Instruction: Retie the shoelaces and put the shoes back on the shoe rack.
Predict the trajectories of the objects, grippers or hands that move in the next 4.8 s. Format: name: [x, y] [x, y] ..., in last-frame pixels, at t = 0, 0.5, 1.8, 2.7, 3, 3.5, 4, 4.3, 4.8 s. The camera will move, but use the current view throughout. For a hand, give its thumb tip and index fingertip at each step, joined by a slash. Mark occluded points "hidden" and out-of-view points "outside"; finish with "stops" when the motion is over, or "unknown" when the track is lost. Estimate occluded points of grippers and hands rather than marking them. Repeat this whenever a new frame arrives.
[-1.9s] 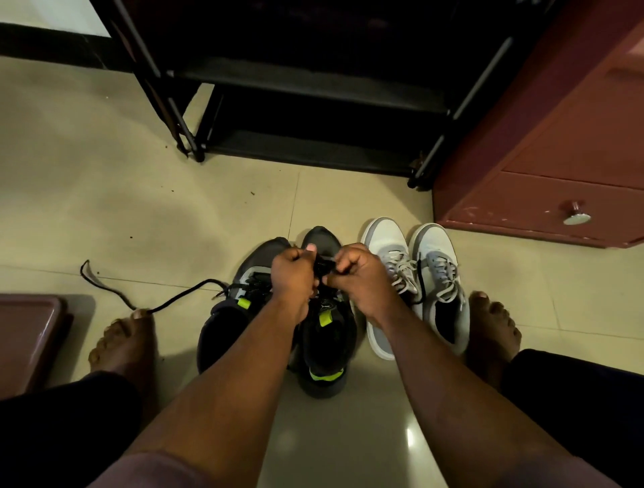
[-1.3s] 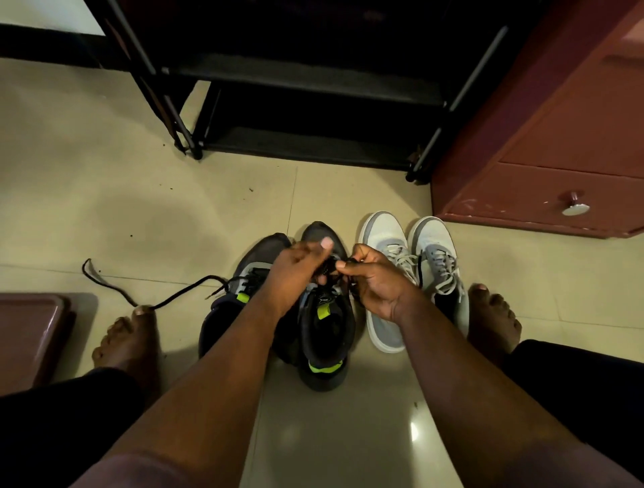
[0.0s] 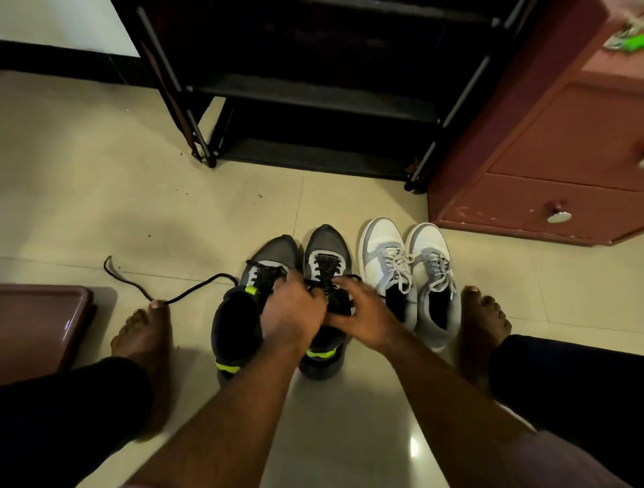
black sneaker with neon green tabs: [327, 294] [348, 286] [330, 286] stops
black sneaker with neon green tabs: [250, 302] [250, 302] [240, 324] [253, 322] [251, 322] [255, 319] [247, 323] [251, 317] [263, 309]
left hand: [314, 285]/[303, 279] [340, 258]/[344, 266] [229, 304]/[229, 303] [252, 323]/[237, 291] [240, 321]/[240, 292] [236, 305]/[236, 302] [238, 244]/[250, 250] [283, 203]/[294, 214] [270, 233]/[275, 228]
right hand: [318, 318]/[329, 285] [367, 268]/[359, 259] [265, 296]/[261, 294] [287, 305]/[269, 295] [286, 304]/[269, 299] [303, 292]/[294, 279] [297, 242]/[275, 221] [296, 195]/[272, 134] [293, 236]/[268, 225]

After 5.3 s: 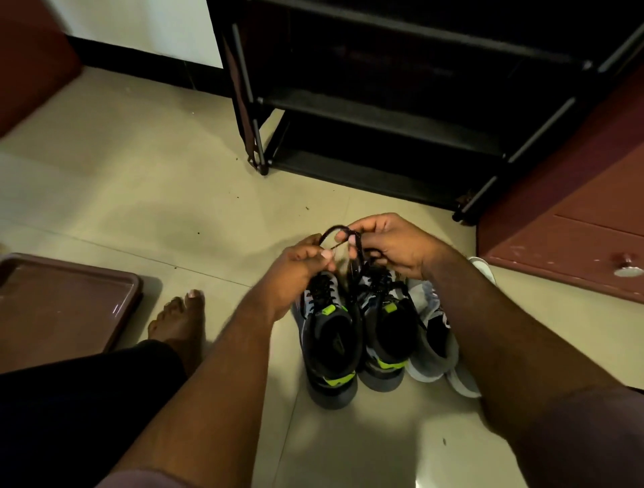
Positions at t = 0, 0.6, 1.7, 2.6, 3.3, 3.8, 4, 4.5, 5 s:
black sneaker with neon green tabs: [328, 329] [326, 324] [309, 328] [316, 324] [307, 323] [309, 324] [310, 325] stops
left hand: [332, 254]/[339, 264] [275, 282]/[276, 270] [254, 311]/[251, 321] [302, 285]/[304, 277] [275, 265]/[276, 259] [320, 275]/[313, 271] [320, 284]/[322, 279] [318, 269]/[317, 278] [306, 287]/[306, 277]
right hand: [351, 241]/[340, 241] [363, 275]/[345, 253] [341, 295]/[345, 299] [336, 271]/[333, 270] [330, 281]/[338, 259] [318, 282]/[331, 251] [317, 284]/[316, 271] [326, 280]/[335, 283] [328, 295]/[322, 288]

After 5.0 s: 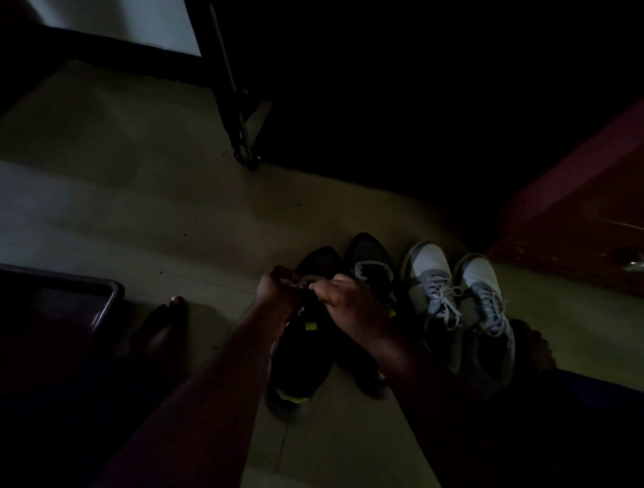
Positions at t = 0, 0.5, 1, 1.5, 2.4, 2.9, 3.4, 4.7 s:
black sneaker with neon green tabs: [303, 337] [304, 337] [302, 337] [300, 334] [320, 323] stops
white and grey sneaker: [434, 305] [434, 305] [434, 305] [434, 305] [442, 317] [430, 305] [458, 296] outside
white and grey sneaker: [485, 322] [485, 322] [485, 322] [485, 322] [501, 337] [521, 331] [544, 325] outside
left hand: [299, 290]/[299, 280] [297, 253]/[307, 287] [322, 291]/[328, 281] [240, 312]/[246, 314] [461, 370]/[458, 342] [446, 370]/[443, 356] [501, 365]/[485, 346] outside
right hand: [323, 299]/[316, 293] [314, 284]/[328, 275] [323, 285]/[349, 285] [350, 294]/[357, 292] [497, 337]/[478, 339] unknown

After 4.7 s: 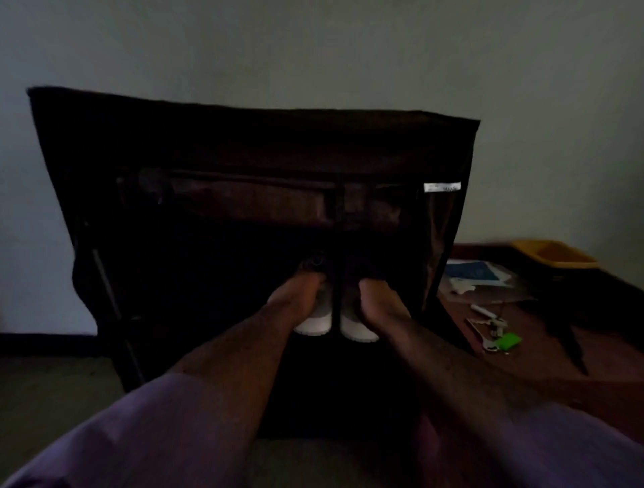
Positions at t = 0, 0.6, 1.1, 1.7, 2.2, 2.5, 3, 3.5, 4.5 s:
black sneaker with neon green tabs: outside outside outside outside outside outside [222, 308] [242, 296] [253, 292]
black sneaker with neon green tabs: outside outside outside outside outside outside [148, 319] [187, 291] [191, 293]
white and grey sneaker: [316, 307] [315, 302] [315, 302] [315, 302] [315, 302] [315, 302] [315, 302] [315, 302] [312, 290]
left hand: [324, 285]/[324, 283] [287, 431]/[298, 368] outside outside outside outside [166, 334]/[171, 308] [202, 297]/[205, 280] [353, 305]/[352, 294]
right hand: [359, 282]/[361, 282] [354, 424]/[334, 385] outside outside outside outside [219, 307]/[205, 300] [236, 292]/[236, 289] [378, 300]/[368, 288]

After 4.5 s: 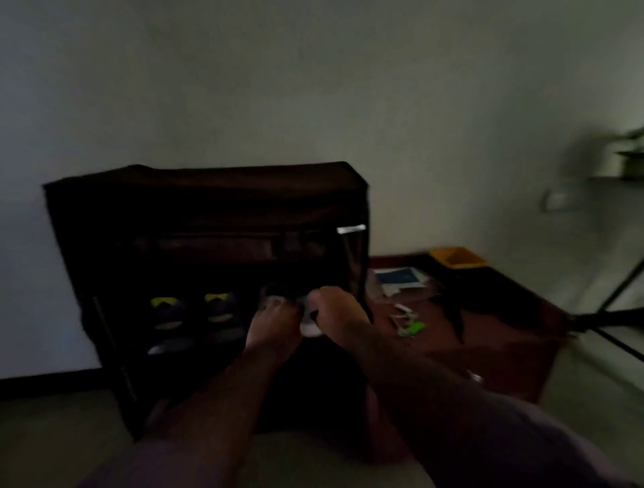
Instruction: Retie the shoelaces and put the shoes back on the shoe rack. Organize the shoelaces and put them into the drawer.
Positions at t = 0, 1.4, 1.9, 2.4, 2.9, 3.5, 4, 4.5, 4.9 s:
loose black shoelace: [453, 314] [462, 322] [460, 386] [473, 445] [455, 407] [444, 390] [455, 459] [447, 456] [442, 444]
left hand: [298, 317]/[299, 308] [460, 342]/[469, 341] [429, 463]/[429, 458] [471, 387]/[485, 394] [453, 411]/[448, 420] [411, 382]/[404, 386] [453, 404]/[442, 410] [456, 406]/[448, 406] [429, 398]/[432, 384]
right hand: [313, 311]/[308, 303] [476, 338]/[475, 345] [514, 396]/[514, 399] [493, 424]/[491, 433] [486, 392]/[483, 403] [529, 409]/[527, 407] [448, 414]/[444, 414] [422, 420]/[420, 407] [434, 391]/[437, 402]

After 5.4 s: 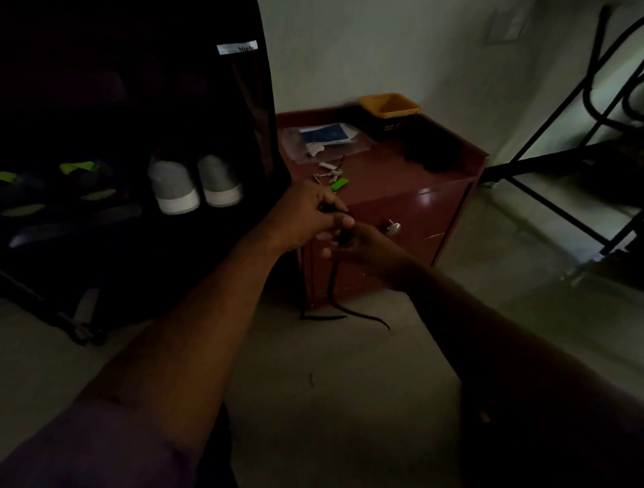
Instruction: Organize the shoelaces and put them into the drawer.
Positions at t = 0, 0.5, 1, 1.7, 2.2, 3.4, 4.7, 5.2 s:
loose black shoelace: [337, 264] [359, 247] [341, 227] [377, 243] [371, 226] [395, 209] [383, 96] [382, 78]
left hand: [349, 223]/[349, 219] [299, 163]/[295, 170] [235, 201]/[224, 211] [355, 231]/[353, 230] [334, 229]/[332, 229] [375, 236]/[382, 245] [361, 74]/[365, 89] [376, 118]/[371, 102]
right hand: [326, 254]/[321, 233] [339, 238]/[350, 253] [373, 232]/[388, 243] [368, 226]/[380, 237] [370, 227]/[383, 238] [448, 145]/[435, 162] [382, 103]/[381, 114] [388, 84]/[391, 85]

